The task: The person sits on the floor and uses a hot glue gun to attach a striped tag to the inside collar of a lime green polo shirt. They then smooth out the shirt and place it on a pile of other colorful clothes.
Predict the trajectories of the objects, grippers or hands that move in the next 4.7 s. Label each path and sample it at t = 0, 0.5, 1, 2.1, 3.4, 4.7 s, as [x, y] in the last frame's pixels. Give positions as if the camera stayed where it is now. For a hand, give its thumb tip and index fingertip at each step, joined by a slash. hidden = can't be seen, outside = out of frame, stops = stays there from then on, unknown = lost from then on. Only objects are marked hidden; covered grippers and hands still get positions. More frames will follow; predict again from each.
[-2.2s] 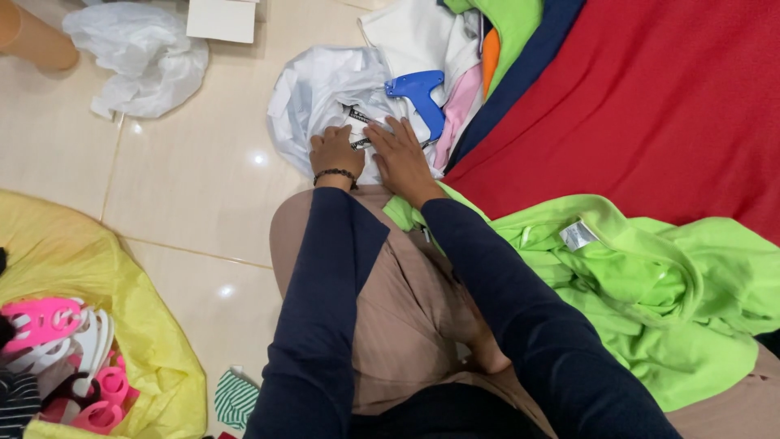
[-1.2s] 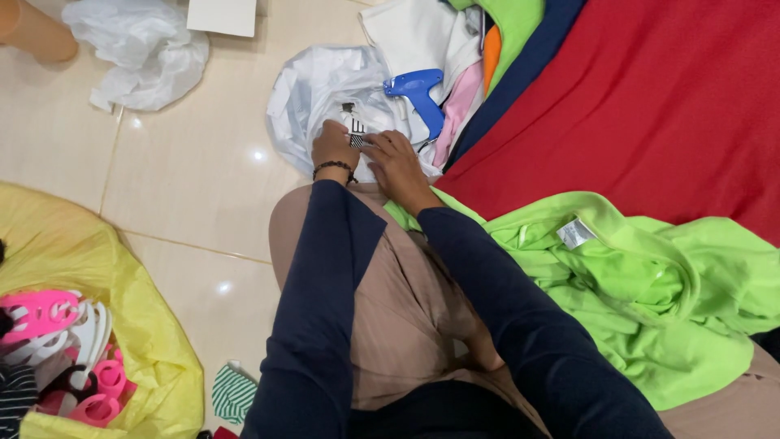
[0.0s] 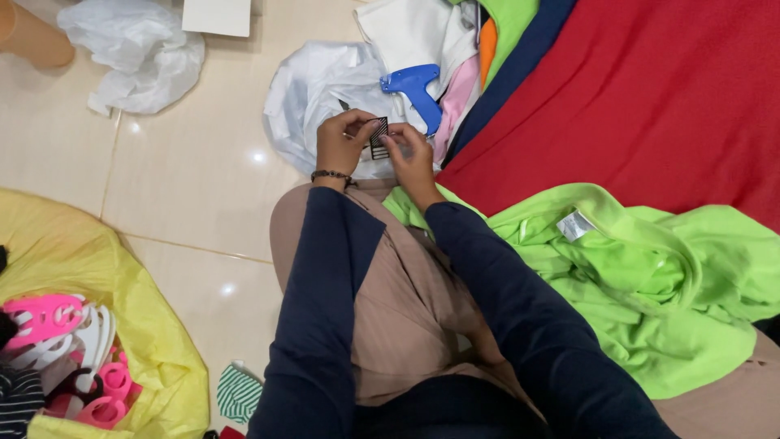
black and white striped tag: [379, 138] [441, 199] [528, 255] [569, 270] [556, 274] [574, 271]
lime green polo shirt: [629, 280] [629, 280] [664, 285] [671, 278] [669, 278] [675, 283]
left hand: [375, 125]/[376, 122] [416, 153]/[422, 150] [535, 236]/[550, 233] [550, 215]/[548, 211] [541, 227]/[536, 225] [550, 234]/[548, 212]
right hand: [382, 137]/[383, 132] [442, 198]/[453, 167] [539, 260]/[548, 236] [583, 243]/[571, 234] [555, 238]/[565, 225] [588, 235]/[598, 225]

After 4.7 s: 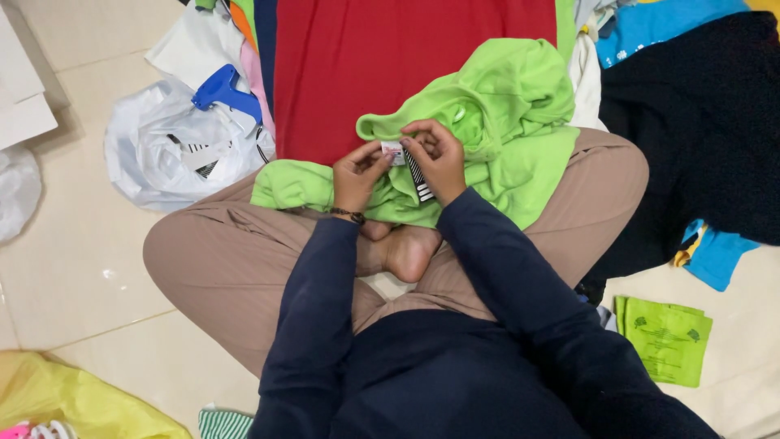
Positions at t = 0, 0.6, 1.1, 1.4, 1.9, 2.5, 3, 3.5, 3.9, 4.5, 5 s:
black and white striped tag: [417, 176] [400, 172] [398, 167] [398, 168] [397, 166] [393, 162] [395, 156] [385, 149] [368, 167] stops
blue tagging gun: [224, 91] [224, 91] [224, 91] [224, 91] [224, 91] [224, 91] [224, 91] [224, 91] [224, 91] [224, 91] [214, 111]
left hand: [390, 158]/[381, 142] [390, 167]/[383, 150] [380, 159]/[380, 148] [385, 156]/[380, 149] [383, 157]/[381, 146] [379, 147]/[374, 143] [384, 151]/[375, 139] [359, 145]/[363, 138] [287, 188]/[287, 177] [242, 176]/[242, 167] [223, 162]/[213, 146]
right hand: [402, 140]/[405, 128] [408, 130]/[395, 146] [395, 148]/[402, 134] [396, 146]/[401, 130] [399, 150]/[405, 129] [393, 143]/[396, 135] [397, 135]/[393, 129] [392, 140]/[382, 132] [331, 185]/[313, 179] [256, 167]/[240, 156] [226, 134]/[220, 111]

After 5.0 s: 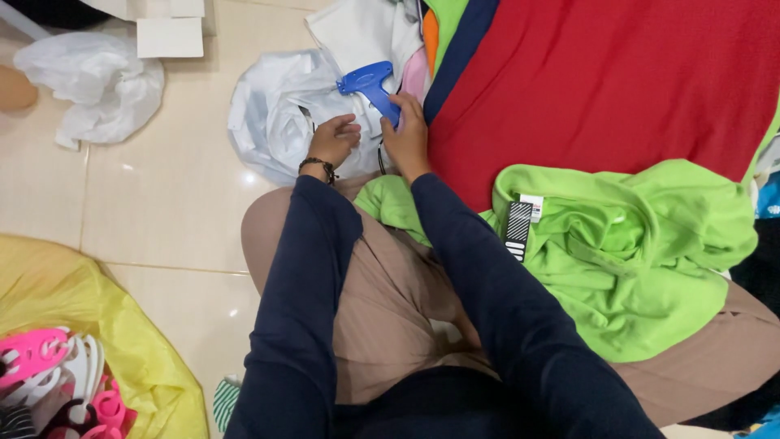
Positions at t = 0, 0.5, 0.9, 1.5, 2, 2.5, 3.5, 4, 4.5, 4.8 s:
black and white striped tag: [518, 230] [518, 230] [518, 230] [518, 230] [518, 230] [518, 230] [531, 222] [528, 215] [527, 211] [521, 211]
blue tagging gun: [372, 87] [370, 91] [375, 107] [423, 157] [516, 230] [549, 235] [566, 227] [562, 218] stops
lime green polo shirt: [624, 248] [624, 248] [624, 248] [624, 248] [624, 248] [624, 248] [624, 248] [626, 232] stops
left hand: [357, 137]/[353, 118] [364, 130]/[357, 111] [366, 132]/[363, 119] [406, 152]/[405, 152] [509, 230]/[497, 225] [536, 233]/[531, 236] [529, 216]/[517, 191] [524, 180]/[519, 180] [514, 188]/[514, 182] [511, 194]/[511, 182]
right hand: [383, 119]/[390, 96] [378, 117]/[389, 88] [375, 139]/[387, 111] [401, 184]/[414, 168] [497, 251]/[512, 228] [533, 255]/[540, 239] [544, 239]/[553, 236] [538, 230]/[557, 217] stops

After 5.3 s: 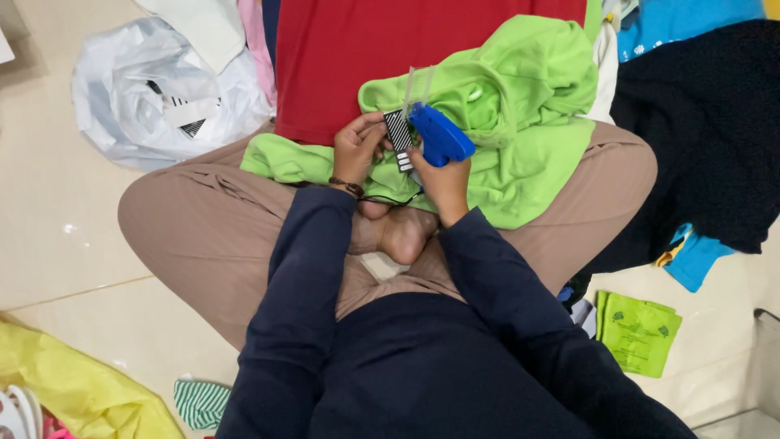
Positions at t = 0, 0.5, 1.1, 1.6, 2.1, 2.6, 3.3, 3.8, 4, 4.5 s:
right hand: [407, 150]/[423, 135] [428, 131]/[419, 138] [423, 139]/[428, 134] [425, 138]/[424, 147] [426, 138]/[422, 152] [418, 138]/[417, 153] [409, 145]/[413, 147] [414, 144]/[414, 134] [413, 140]/[420, 140] [415, 139]/[418, 164]

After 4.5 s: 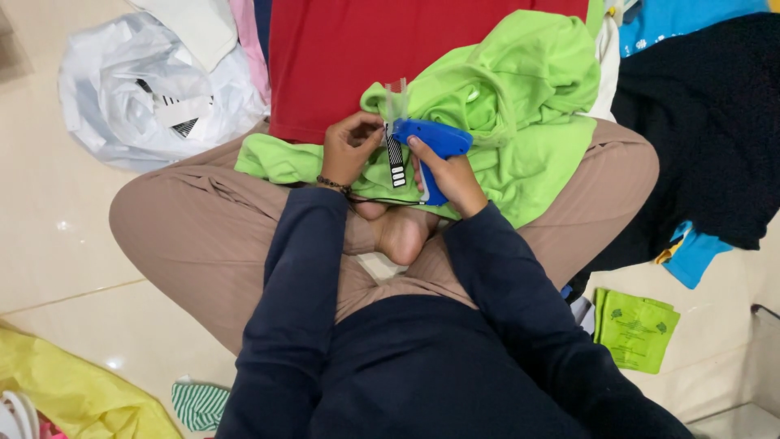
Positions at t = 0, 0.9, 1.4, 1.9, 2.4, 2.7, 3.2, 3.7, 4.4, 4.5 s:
black and white striped tag: [395, 157] [397, 158] [397, 160] [397, 159] [392, 153] [389, 153] [368, 138] [367, 139] [363, 134] [363, 134]
blue tagging gun: [431, 144] [433, 144] [432, 143] [434, 144] [438, 141] [437, 141] [442, 141] [438, 140] [344, 153] [313, 148]
lime green polo shirt: [494, 116] [493, 115] [493, 115] [493, 116] [494, 112] [492, 113] [491, 114] [488, 114] [482, 135] [482, 135]
left hand: [383, 131]/[383, 123] [384, 133]/[382, 126] [384, 133]/[383, 126] [385, 132]/[388, 128] [378, 126]/[378, 119] [370, 125]/[371, 117] [360, 114]/[361, 105] [356, 123]/[358, 114] [239, 155]/[242, 141] [208, 151]/[212, 138]
right hand: [410, 140]/[414, 165] [410, 139]/[417, 165] [408, 140]/[416, 167] [397, 138]/[404, 154] [403, 136]/[411, 145] [399, 137]/[411, 144] [409, 136]/[417, 145] [407, 137]/[413, 151] [337, 170]/[345, 144] [313, 164]/[322, 137]

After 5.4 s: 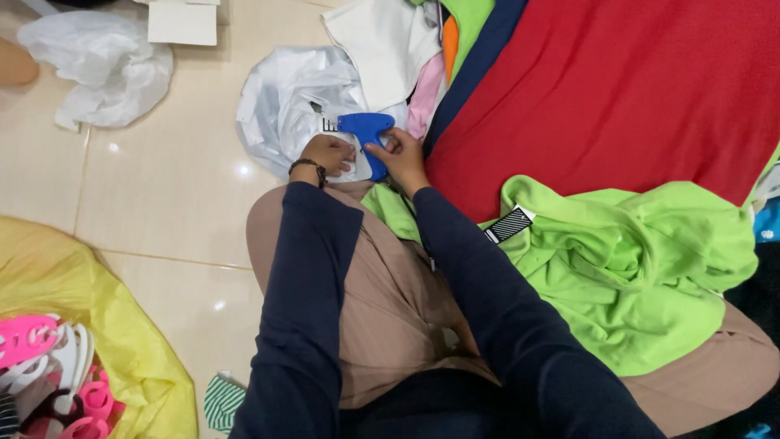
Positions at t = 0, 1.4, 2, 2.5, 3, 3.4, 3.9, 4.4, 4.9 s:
black and white striped tag: [507, 227] [507, 227] [512, 204] [508, 174] [558, 159] stops
blue tagging gun: [368, 134] [408, 134] stops
lime green polo shirt: [622, 268] [617, 259] [613, 246] [626, 258] [677, 281] [633, 249] [632, 247] [636, 249] [647, 252]
left hand: [351, 150]/[349, 149] [512, 215]/[510, 202] [529, 216]/[515, 200] [495, 199]/[492, 175] [562, 264]/[570, 248] [530, 220]/[531, 214] [526, 221]/[523, 218] [539, 228]/[531, 221] [563, 238]/[562, 230]
right hand: [365, 145]/[379, 134] [637, 260]/[639, 253] [593, 238]/[606, 224] [644, 288]/[648, 248] [632, 280]/[646, 272] [593, 252]/[577, 252] [600, 236]/[600, 234] [584, 245]/[600, 250] [589, 246]/[594, 255]

